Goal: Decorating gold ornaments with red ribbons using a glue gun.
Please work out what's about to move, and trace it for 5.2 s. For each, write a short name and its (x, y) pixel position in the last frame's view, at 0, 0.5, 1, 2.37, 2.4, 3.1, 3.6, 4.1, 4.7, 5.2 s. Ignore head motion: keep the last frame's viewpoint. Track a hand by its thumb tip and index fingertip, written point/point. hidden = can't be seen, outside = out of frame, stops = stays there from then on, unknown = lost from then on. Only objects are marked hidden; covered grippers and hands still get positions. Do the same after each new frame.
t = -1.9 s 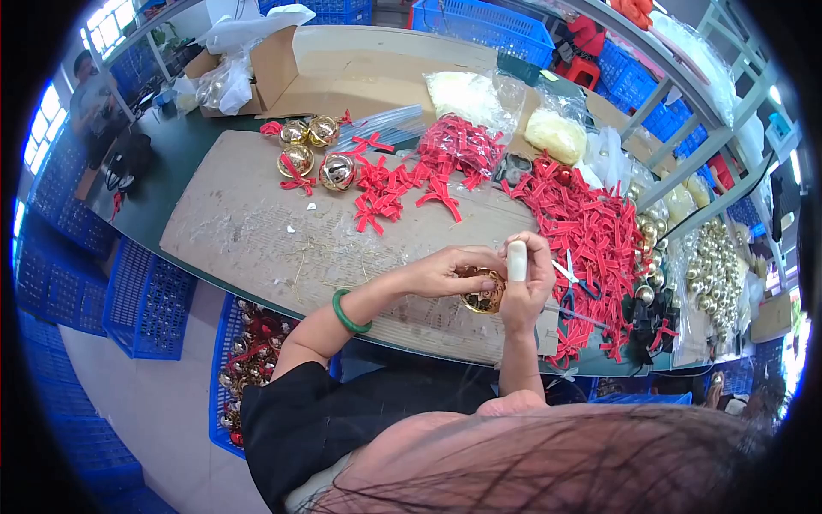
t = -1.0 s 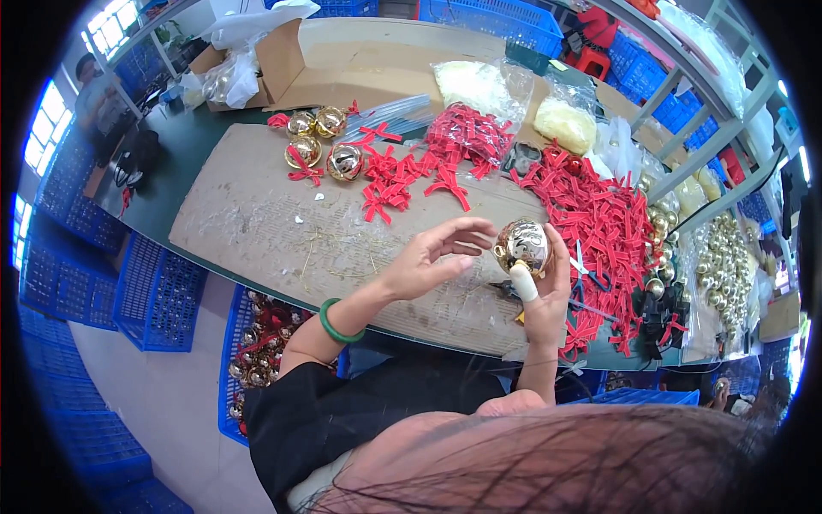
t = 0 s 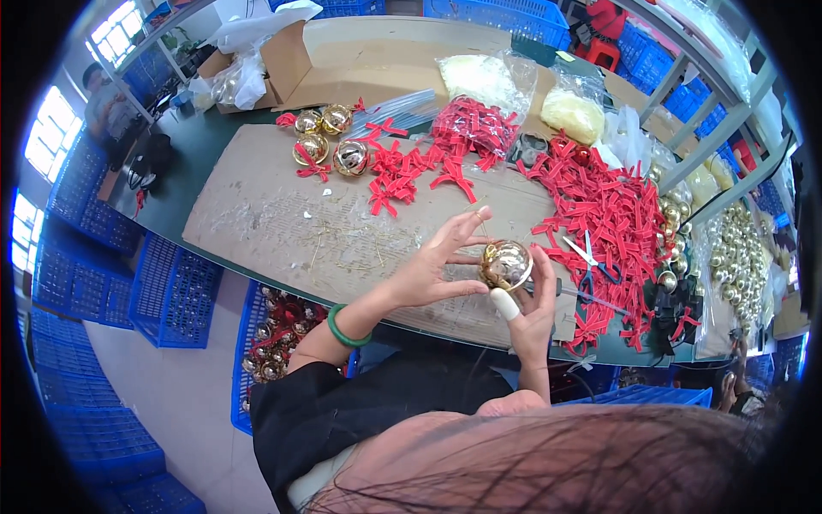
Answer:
gold ball ornament: (506, 265) (468, 276) (466, 279) (465, 280) (465, 280) (466, 280) (466, 280) (451, 279) stops
hot glue gun: (555, 288) (534, 288) (531, 283) (525, 282) (524, 282) (524, 284) (523, 284) (535, 280) stops
red ribbon bow: hidden hidden hidden hidden hidden hidden hidden hidden (479, 174) (446, 257)
left hand: (484, 293)/(487, 209) (467, 298)/(476, 227) stops
right hand: (495, 292)/(540, 252) (517, 303)/(556, 287) (520, 308)/(556, 281) (520, 312)/(544, 287) (519, 312)/(544, 287) (512, 311)/(543, 286) (518, 315)/(543, 289) (537, 292)/(564, 274) (476, 184)/(477, 172) (477, 274)/(469, 259)

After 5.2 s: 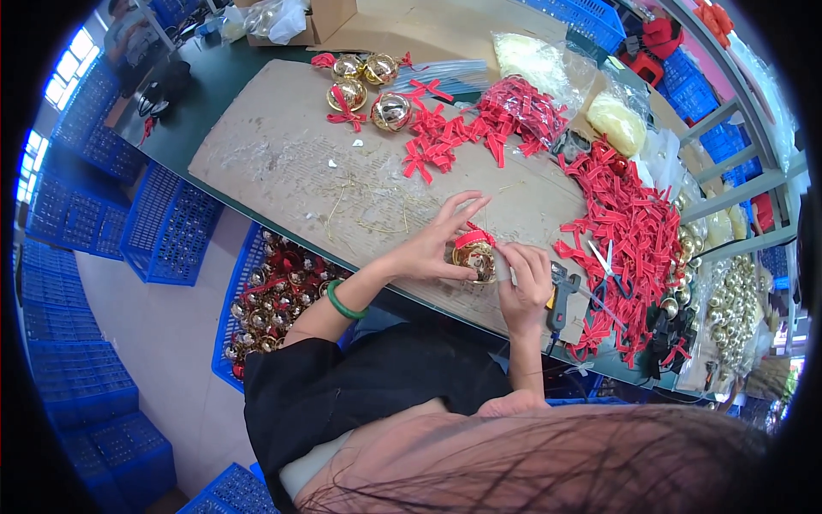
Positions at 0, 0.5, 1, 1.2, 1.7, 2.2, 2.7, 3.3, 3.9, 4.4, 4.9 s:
gold ball ornament: (474, 260) (474, 261) (474, 262) (472, 262) (477, 279) (467, 244) (598, 319) hidden hidden hidden hidden
gold ball ornament: (392, 112) (392, 112) (392, 112) (392, 112) (392, 112) (392, 112) (392, 112) (392, 112) (416, 89) (486, 201) (471, 253)
red ribbon bow: (477, 238) (476, 252) (475, 253) (475, 254) (483, 278) (474, 239) (610, 321) hidden hidden hidden hidden
red ribbon bow: hidden hidden hidden hidden hidden hidden hidden hidden (446, 99) (513, 237) (498, 264)
right hand: (504, 261)/(502, 245) (508, 274)/(497, 248) (508, 279)/(491, 250) (502, 277)/(489, 251) (533, 281)/(530, 243) (496, 339)/(498, 304) (600, 351)/(615, 304) (601, 386)/(627, 318) (509, 312)/(526, 286) (496, 241)/(513, 223) (524, 256)/(514, 265)

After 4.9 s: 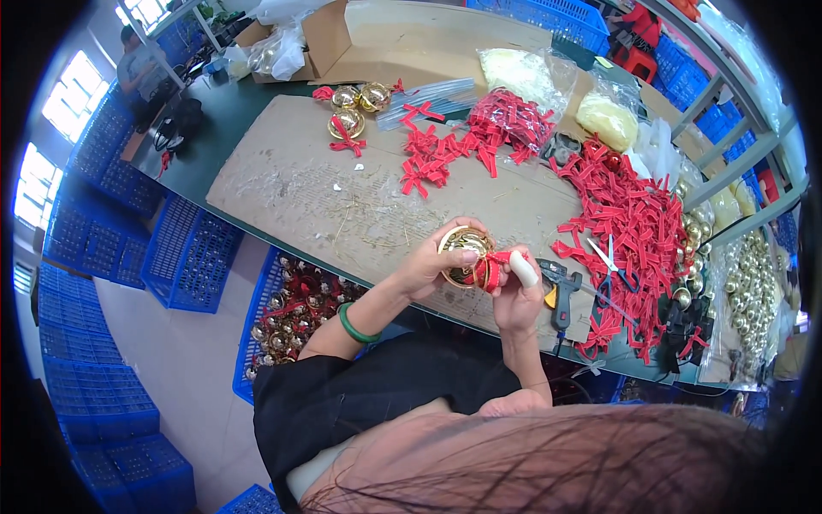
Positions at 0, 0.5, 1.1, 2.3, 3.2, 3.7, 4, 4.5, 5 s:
gold ball ornament: (465, 256) (469, 278) (472, 327) (472, 319) (503, 270) (518, 272) (515, 278) (474, 267) (473, 245)
red ribbon bow: (493, 265) (547, 271) (515, 281) (714, 259) hidden hidden hidden hidden hidden
left hand: (475, 257)/(484, 230) (466, 271)/(487, 249) (496, 296)/(512, 306) (484, 279)/(499, 287) (473, 264)/(484, 242) (434, 242)/(436, 238) (332, 184)/(307, 166) (480, 289)/(481, 233) (479, 261)/(479, 222)
right hand: (518, 255)/(509, 264) (581, 268)/(567, 275) (537, 266)/(523, 275) (693, 255)/(720, 257) (482, 289)/(514, 245) (496, 289)/(531, 249) (493, 295)/(537, 255) (465, 294)/(488, 244) (631, 241)/(636, 225)

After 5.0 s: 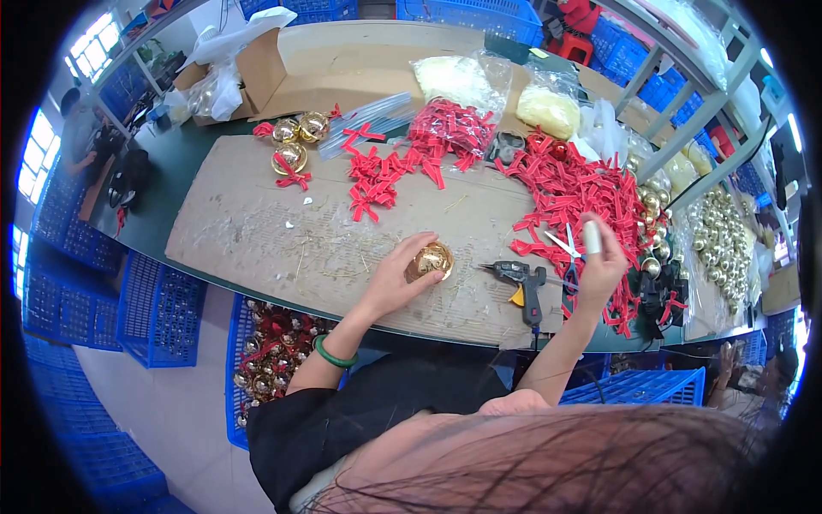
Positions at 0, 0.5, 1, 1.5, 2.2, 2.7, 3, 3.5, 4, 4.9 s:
handful of red bows: (534, 157) (539, 154) (604, 179) (602, 183) hidden hidden hidden hidden hidden hidden
bunch of gold strings: hidden hidden (537, 167) (537, 167) (546, 172) (551, 146) (557, 171) (528, 162) (521, 171) (521, 171)
right hand: (588, 228)/(591, 210) (527, 161)/(546, 151) (616, 185)/(619, 170) (619, 163)/(615, 146) (563, 183)/(560, 178) (581, 150)/(579, 139) (566, 167)/(561, 155) (560, 173)/(559, 164) (542, 156)/(545, 151) (550, 151)/(551, 144)

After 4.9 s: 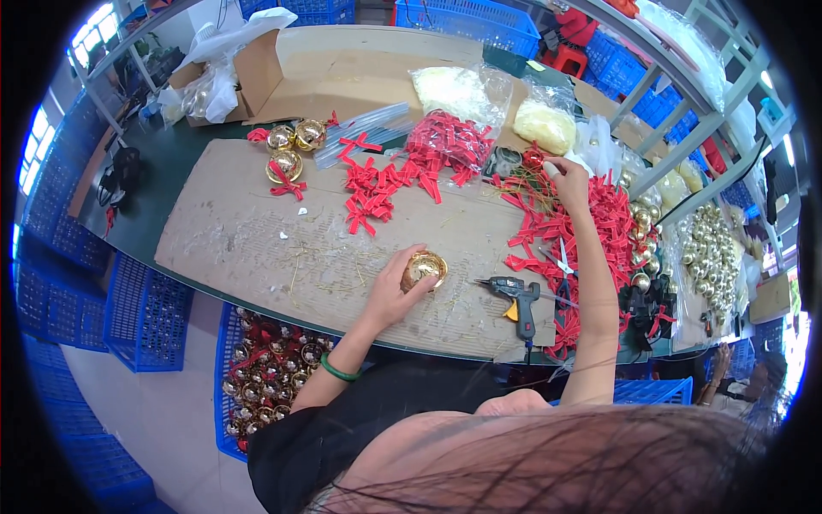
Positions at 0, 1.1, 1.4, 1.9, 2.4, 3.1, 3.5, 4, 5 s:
gold ball ornament: (424, 271) (424, 274) (428, 285) (438, 307) (442, 306) (438, 303) (431, 292) (434, 299) (434, 300)
gold hanging string: hidden (550, 165) (505, 195) (465, 281) (487, 306) (466, 287) (483, 304) (462, 300) (453, 292)
left hand: (432, 279)/(422, 248) (436, 285)/(424, 249) (431, 297)/(432, 257) (429, 314)/(458, 271) (425, 298)/(459, 278) (415, 289)/(449, 270) (447, 307)/(440, 266) (452, 316)/(446, 275) (429, 284)/(435, 278)
right hand: (546, 166)/(546, 159) (558, 162)/(558, 156) (513, 198)/(512, 192) (476, 288)/(477, 281) (479, 295)/(477, 284) (476, 299)/(477, 289) (487, 311)/(489, 305) (473, 309)/(473, 304) (474, 305)/(470, 292)

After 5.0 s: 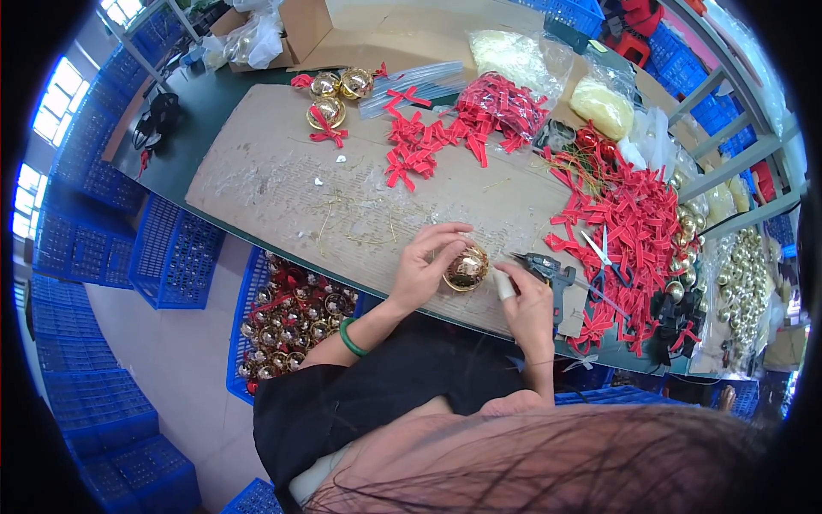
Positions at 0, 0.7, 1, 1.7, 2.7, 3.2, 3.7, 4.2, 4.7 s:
gold ball ornament: (465, 266) (468, 271) (467, 272) (463, 273) (486, 279) (479, 295) (464, 286) (477, 300) (470, 327)
gold hanging string: (485, 261) (500, 256) (503, 252) (507, 251) (493, 259) (489, 277) (481, 275) (501, 276) (494, 291)
left hand: (462, 249)/(469, 244) (490, 251)/(495, 243) (495, 253)/(498, 250) (494, 252)/(497, 252) (481, 258)/(488, 272) (479, 271)/(481, 281) (476, 272)/(480, 270) (488, 290)/(498, 281) (487, 292)/(493, 284)
right hand: (505, 278)/(503, 263) (511, 270)/(514, 255) (512, 270)/(512, 247) (510, 264)/(514, 244) (500, 266)/(505, 257) (491, 284)/(496, 280) (477, 284)/(482, 276) (497, 281)/(504, 274) (498, 290)/(504, 275)

